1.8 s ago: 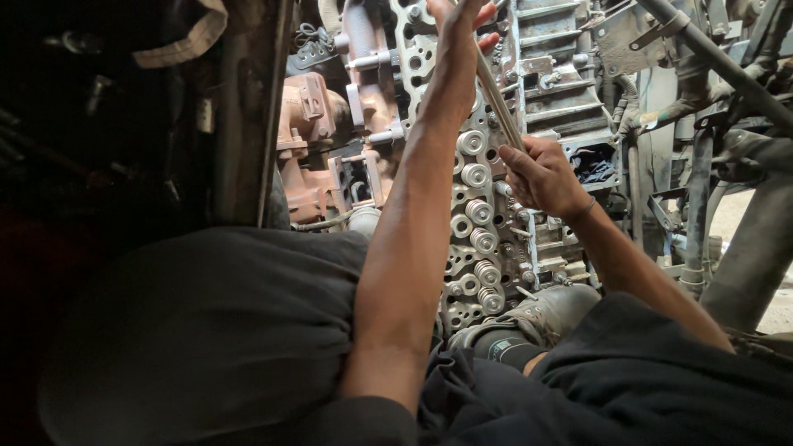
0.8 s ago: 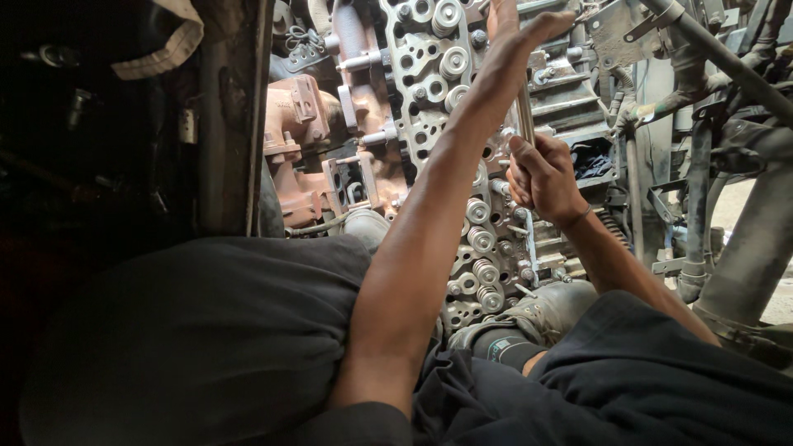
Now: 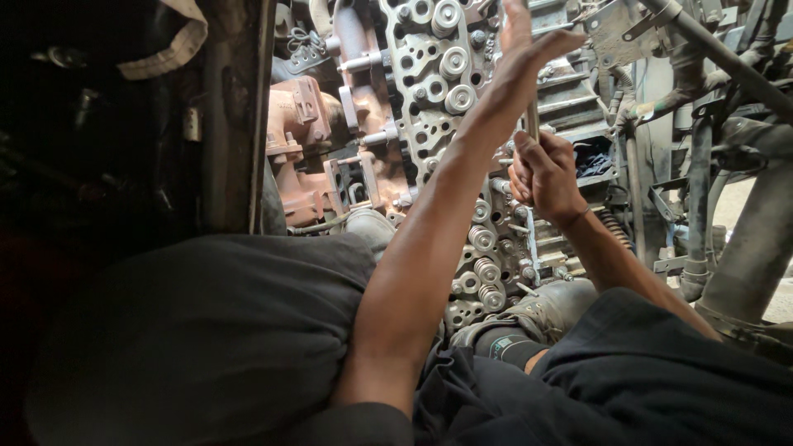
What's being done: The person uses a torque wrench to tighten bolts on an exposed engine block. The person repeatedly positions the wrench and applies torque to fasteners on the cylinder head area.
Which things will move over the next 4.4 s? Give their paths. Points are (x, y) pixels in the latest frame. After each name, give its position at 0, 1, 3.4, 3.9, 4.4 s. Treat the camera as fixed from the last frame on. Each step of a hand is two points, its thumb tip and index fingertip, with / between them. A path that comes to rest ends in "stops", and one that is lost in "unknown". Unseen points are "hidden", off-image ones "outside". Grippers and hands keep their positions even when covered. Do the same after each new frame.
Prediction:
long steel torque wrench: (530, 89) (475, 77) (409, 81) (429, 73) (426, 70)
left hand: (577, 40)/outside outside/(466, 14) outside outside outside
right hand: (522, 133)/(525, 158) (500, 143)/(513, 166) (462, 172)/(478, 186) (475, 161)/(495, 178) (469, 150)/(482, 172)

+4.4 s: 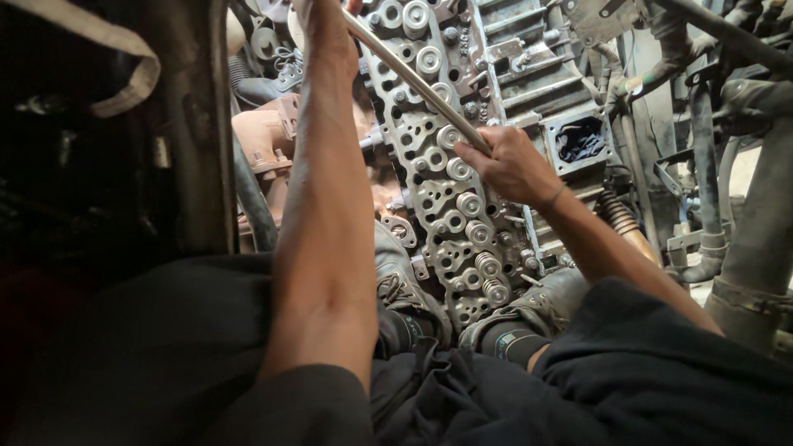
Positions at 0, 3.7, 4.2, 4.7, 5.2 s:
long steel torque wrench: (406, 74) (464, 71) (481, 73) (518, 74) (515, 70)
right hand: (458, 148)/(473, 168) (478, 139)/(483, 158) (484, 136)/(492, 156) (501, 125)/(510, 151) (500, 125)/(508, 149)

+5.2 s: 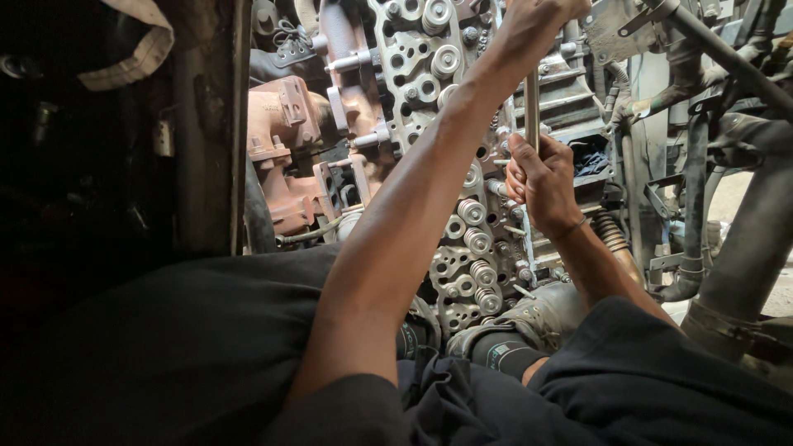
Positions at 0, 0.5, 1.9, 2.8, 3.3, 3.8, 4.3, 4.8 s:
long steel torque wrench: (532, 82) (535, 83) (545, 87) (546, 78) (529, 62) (523, 29) (440, 34) (414, 41)
left hand: (579, 1)/(580, 14) outside/(591, 2) (600, 1)/(580, 24) outside outside outside outside outside/(388, 6)
right hand: (513, 136)/(518, 161) (516, 135)/(519, 161) (522, 134)/(527, 160) (520, 133)/(523, 156) (516, 126)/(523, 150) (532, 96)/(539, 123) (499, 110)/(524, 130) (485, 120)/(504, 135)

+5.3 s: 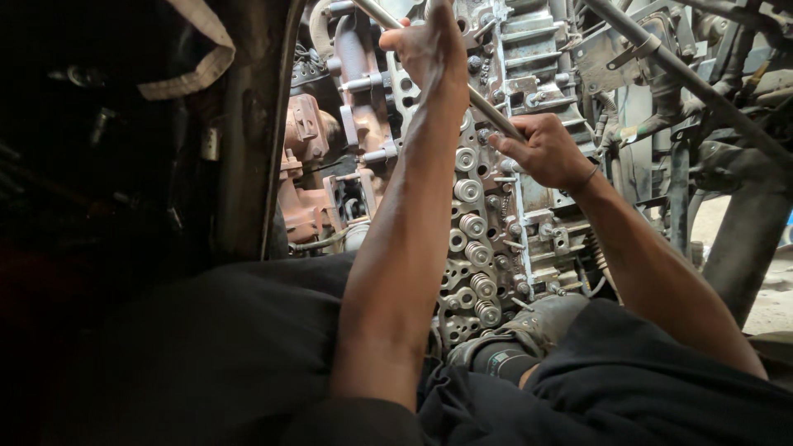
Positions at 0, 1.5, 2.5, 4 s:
long steel torque wrench: (444, 69) (488, 70) stops
left hand: outside/(405, 24) outside outside outside

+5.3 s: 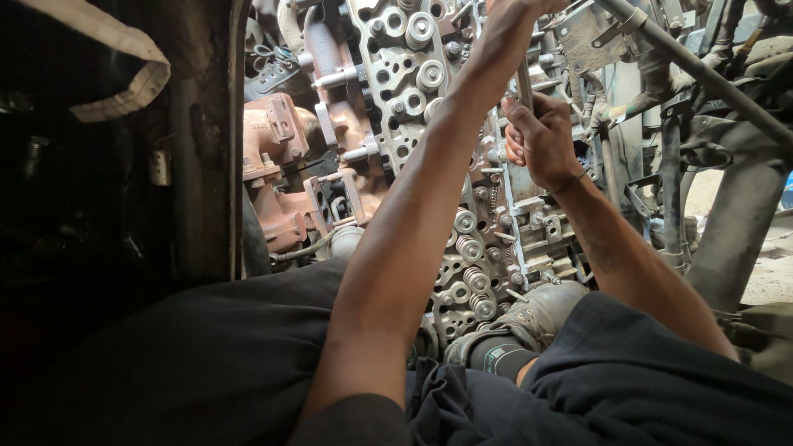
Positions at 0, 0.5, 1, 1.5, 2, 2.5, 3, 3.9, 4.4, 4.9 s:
long steel torque wrench: (519, 52) (509, 50) (507, 47) (502, 44) (498, 27) (429, 36) (422, 47) (412, 42) (434, 37) (493, 46)
left hand: outside outside outside outside outside outside/(429, 4) outside/(416, 9) outside/(408, 16) outside outside
right hand: (508, 99)/(516, 125) (501, 102)/(512, 126) (501, 102)/(510, 125) (502, 104)/(514, 129) (508, 99)/(522, 124) (485, 129)/(503, 145) (473, 131)/(493, 149) (465, 138)/(486, 153) (463, 126)/(483, 146) (493, 108)/(507, 132)

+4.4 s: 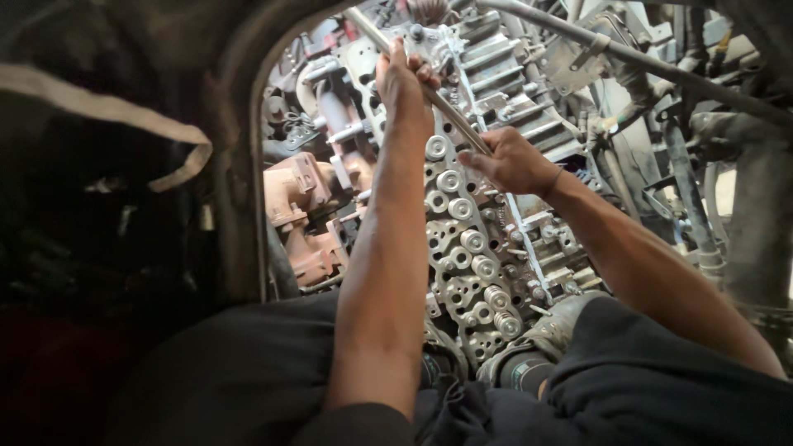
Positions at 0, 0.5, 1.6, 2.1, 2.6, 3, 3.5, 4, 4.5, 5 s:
long steel torque wrench: (425, 89) (478, 88) (487, 82) (494, 87) (512, 87) (507, 84) (494, 80) (468, 69) (420, 87) (422, 84)
left hand: (399, 40)/(404, 46) (480, 38)/(457, 29) (507, 44)/(459, 30) (511, 38)/(483, 32) (541, 47)/(526, 38) (535, 49)/(500, 34) (510, 34)/(489, 27) (456, 11)/(454, 17) (418, 44)/(416, 67) (437, 39)/(418, 63)
right hand: (461, 159)/(483, 173) (486, 140)/(503, 158) (491, 134)/(504, 155) (493, 134)/(506, 155) (505, 130)/(513, 147) (503, 135)/(512, 149) (496, 129)/(506, 151) (492, 130)/(511, 148) (472, 157)/(493, 169) (476, 152)/(493, 163)

